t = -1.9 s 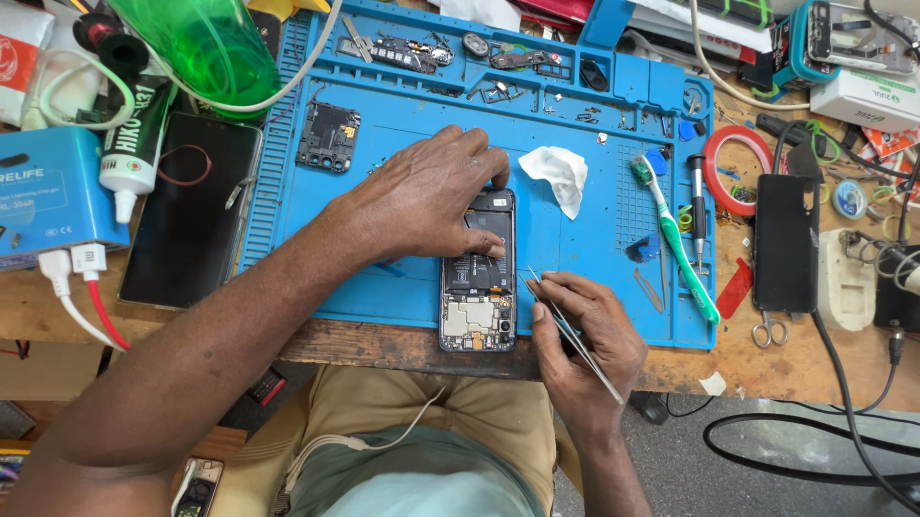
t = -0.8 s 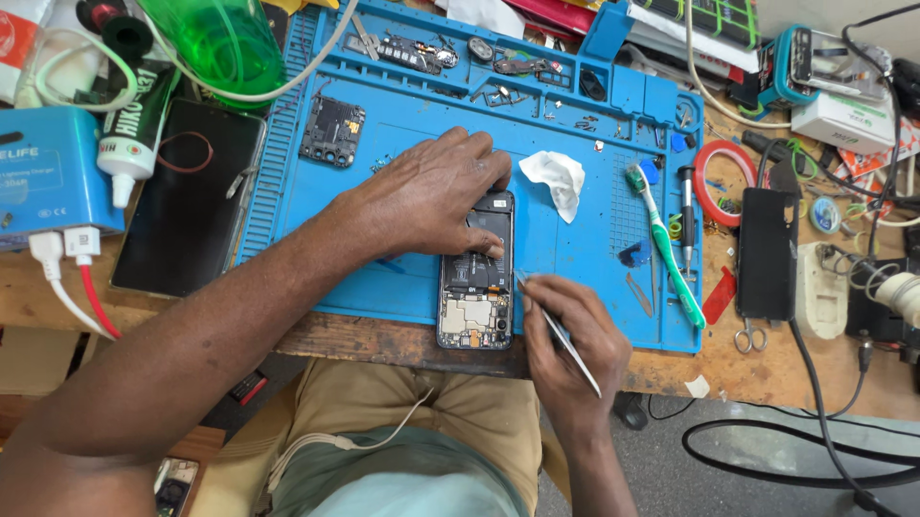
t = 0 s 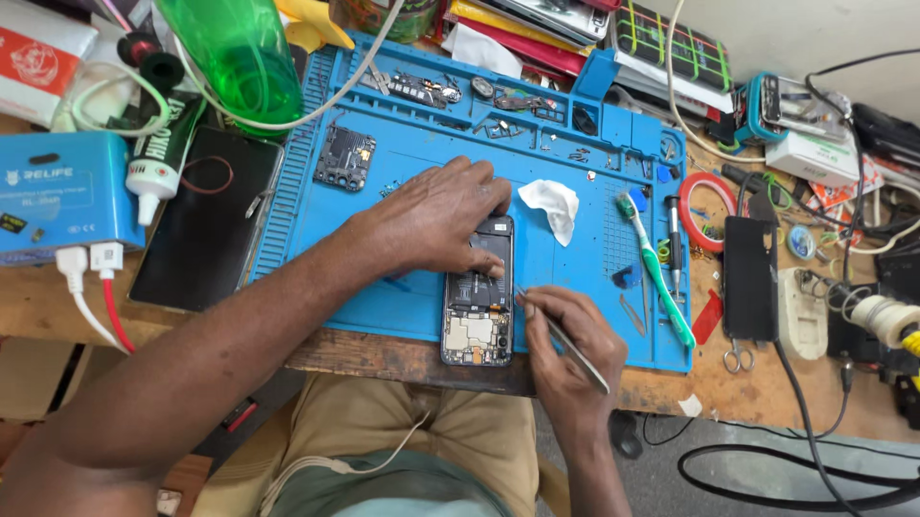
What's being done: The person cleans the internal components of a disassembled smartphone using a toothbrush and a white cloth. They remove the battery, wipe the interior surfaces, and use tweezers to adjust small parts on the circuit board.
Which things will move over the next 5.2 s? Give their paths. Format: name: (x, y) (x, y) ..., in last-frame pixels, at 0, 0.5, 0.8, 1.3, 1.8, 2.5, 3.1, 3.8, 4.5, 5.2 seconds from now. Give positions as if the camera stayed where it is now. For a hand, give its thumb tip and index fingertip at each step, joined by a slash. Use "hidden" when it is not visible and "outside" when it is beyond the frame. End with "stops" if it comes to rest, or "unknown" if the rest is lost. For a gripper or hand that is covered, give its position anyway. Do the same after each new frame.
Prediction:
metal tweezers: (565, 343) (566, 344) (564, 330) (561, 331) (563, 321) (570, 309) (568, 294) (570, 274) (571, 324) (568, 339)
right hand: (536, 298)/(533, 284) (534, 297)/(531, 284) (530, 291)/(529, 278) (530, 286)/(528, 274) (531, 274)/(528, 263) (531, 264)/(526, 255) (534, 250)/(532, 241) (534, 240)/(531, 230) (534, 302)/(536, 282) (532, 307)/(532, 292)

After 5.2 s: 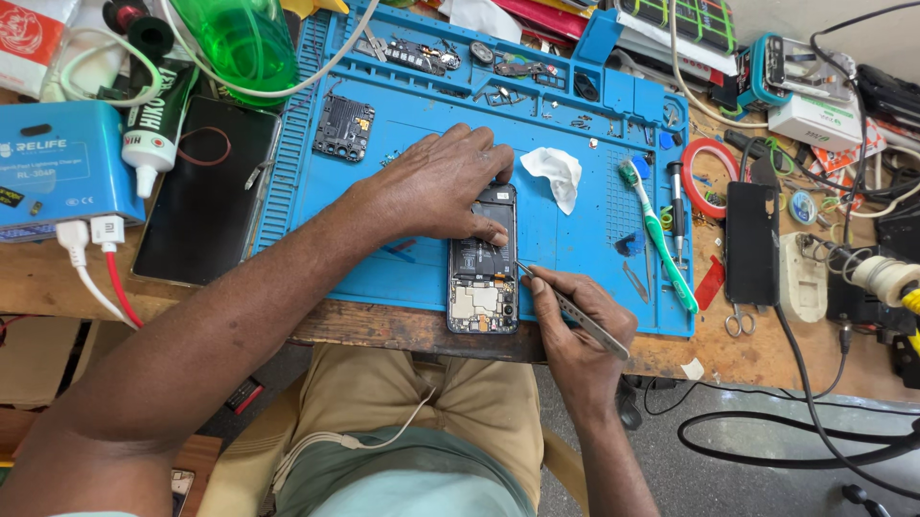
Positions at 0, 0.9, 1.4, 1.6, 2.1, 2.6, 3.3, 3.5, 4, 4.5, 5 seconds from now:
metal tweezers: (574, 310) (579, 295) (577, 278) (577, 278) (579, 272) (577, 265) (574, 249) (572, 244) (574, 238) (564, 241) (565, 238)
right hand: (538, 280)/(537, 266) (541, 268)/(537, 255) (538, 257)/(533, 247) (537, 253)/(533, 242) (540, 243)/(534, 232) (539, 229)/(533, 218) (537, 215)/(531, 202) (537, 215)/(529, 204) (535, 212)/(529, 201) (529, 217)/(526, 202) (533, 222)/(528, 207)

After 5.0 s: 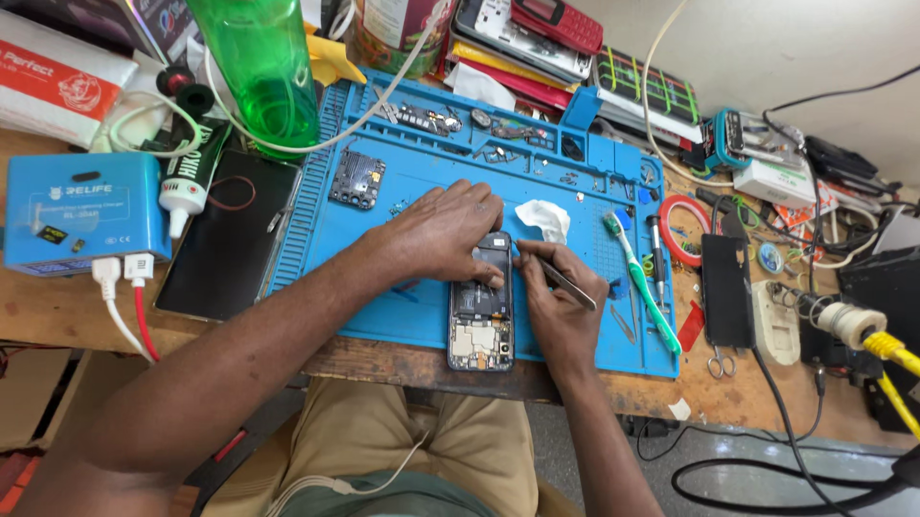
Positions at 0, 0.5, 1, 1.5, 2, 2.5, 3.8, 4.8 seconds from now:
metal tweezers: (558, 277) (612, 312) (627, 276) stops
crumpled white cloth: (545, 220) (545, 220) (540, 234) (519, 314) (508, 273) (503, 298) (501, 242) (500, 293)
left hand: (493, 292)/(488, 233) (492, 293)/(484, 233) (474, 318)/(510, 245) (447, 392)/(492, 314) (449, 392)/(485, 311) (448, 388)/(483, 305) (439, 394)/(474, 318) (440, 397)/(473, 315)
right hand: (528, 263)/(523, 250) (573, 294)/(572, 280) (542, 230)/(546, 214) (526, 310)/(522, 301) (513, 272)/(518, 272) (510, 269)/(514, 271) (500, 234)/(507, 236) (504, 286)/(509, 282)

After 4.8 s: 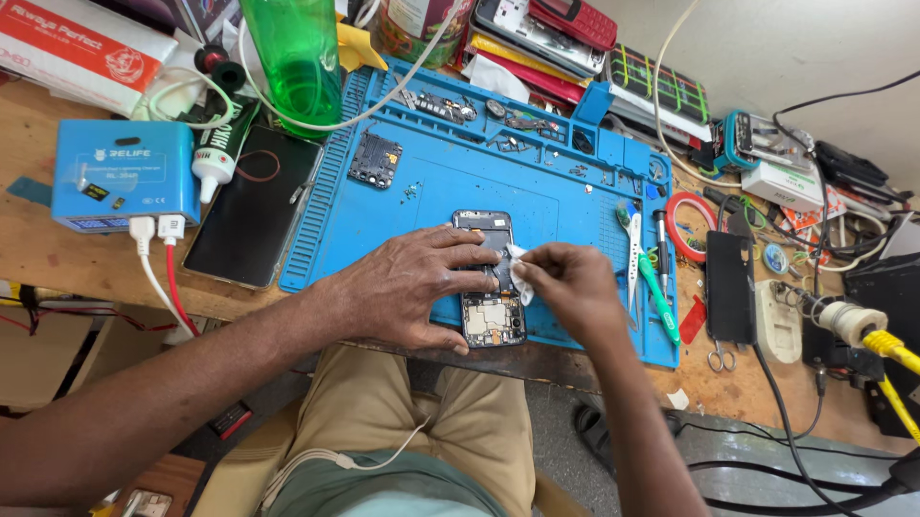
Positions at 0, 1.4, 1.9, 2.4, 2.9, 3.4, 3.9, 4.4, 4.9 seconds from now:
opened smartphone: (489, 279) (310, 296) (240, 356) (292, 306) (484, 278) (490, 269) (485, 273) (491, 264) (491, 267)
crumpled white cloth: (519, 271) (541, 248) (677, 202) (686, 351) (667, 338) (645, 331) (558, 286) (526, 249) (520, 261)
left hand: (457, 363)/(492, 287) (265, 228)/(252, 179) (173, 285)/(162, 252) (263, 256)/(245, 220) (494, 223)/(496, 206) (532, 246)/(535, 214) (523, 242)/(517, 205) (472, 323)/(494, 243) (471, 322)/(493, 245)
right hand: (522, 267)/(526, 264) (560, 256)/(546, 247) (707, 229)/(703, 219) (680, 315)/(688, 306) (665, 317)/(687, 300) (648, 333)/(664, 317) (559, 289)/(565, 268) (523, 253)/(525, 250) (527, 256)/(523, 254)

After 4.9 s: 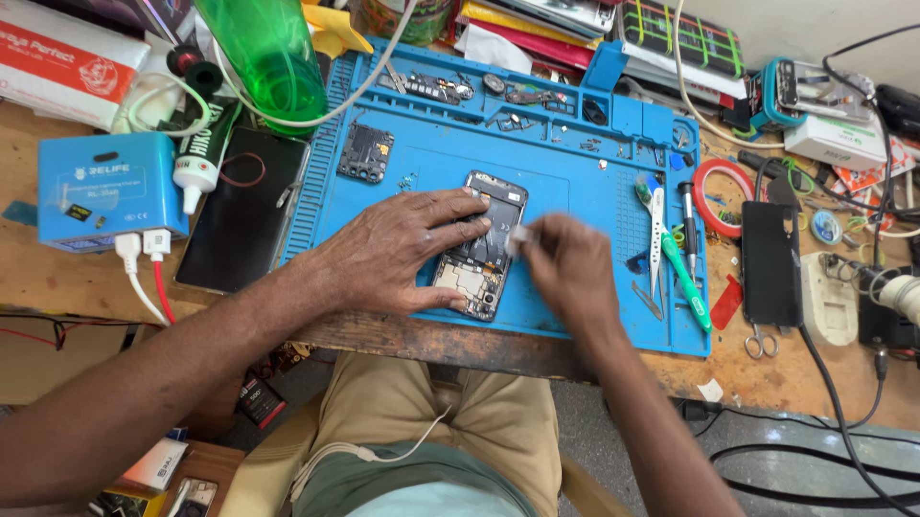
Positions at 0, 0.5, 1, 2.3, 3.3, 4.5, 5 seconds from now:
opened smartphone: (480, 247) (479, 250) (477, 251) (481, 253) (515, 240) stops
crumpled white cloth: (517, 238) (524, 217) (525, 229) (520, 193) (571, 245) (556, 192) (563, 219)
left hand: (461, 307)/(482, 223) (461, 305)/(482, 224) (456, 308)/(480, 223) (500, 324)/(479, 214) (510, 282)/(538, 229) (505, 282)/(533, 234) (507, 276)/(532, 226)
right hand: (524, 233)/(520, 231) (522, 223)/(525, 222) (533, 218)/(532, 217) (524, 196)/(524, 192) (573, 241)/(577, 241) (552, 202)/(562, 204) (552, 208)/(559, 211)

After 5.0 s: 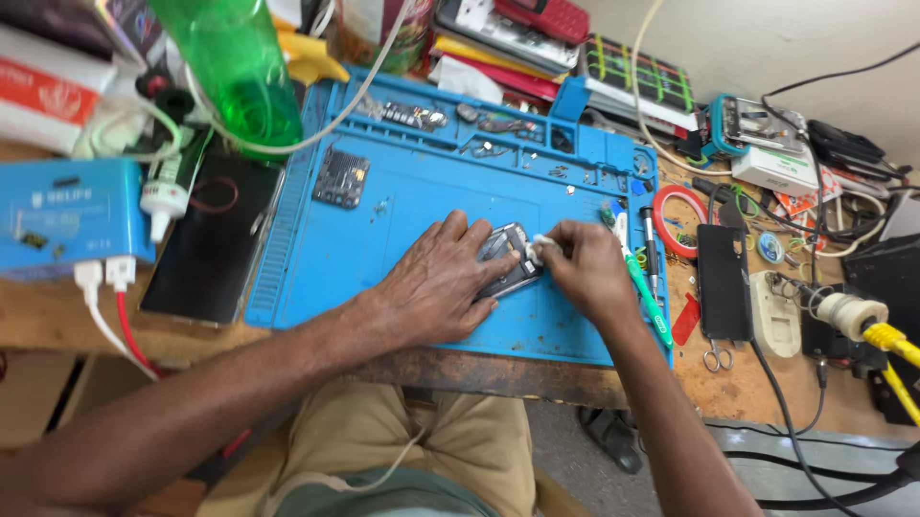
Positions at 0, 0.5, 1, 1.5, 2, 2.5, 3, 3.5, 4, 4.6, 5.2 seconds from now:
opened smartphone: (496, 266) (493, 271) (498, 265) (499, 265) (498, 271) (494, 277) (486, 278) (474, 285) (490, 298) (481, 268) (489, 286)
crumpled white cloth: (539, 247) (532, 238) (525, 219) (538, 245) (512, 213) (533, 233) (598, 224) (536, 278) (551, 345) (579, 338) (567, 310)
left hand: (488, 305)/(511, 256) (492, 302)/(515, 251) (488, 310)/(511, 262) (487, 308)/(510, 262) (489, 310)/(510, 262) (481, 315)/(509, 265) (476, 326)/(502, 258) (424, 336)/(438, 251) (438, 319)/(418, 243) (472, 316)/(480, 224) (465, 339)/(497, 287)
right hand: (528, 237)/(535, 240) (526, 230)/(537, 236) (533, 234)/(537, 232) (525, 233)/(532, 238) (513, 215)/(516, 212) (531, 230)/(533, 228) (593, 229)/(593, 226) (534, 279)/(536, 263) (552, 346)/(553, 333) (582, 335)/(582, 315) (564, 331)/(564, 308)

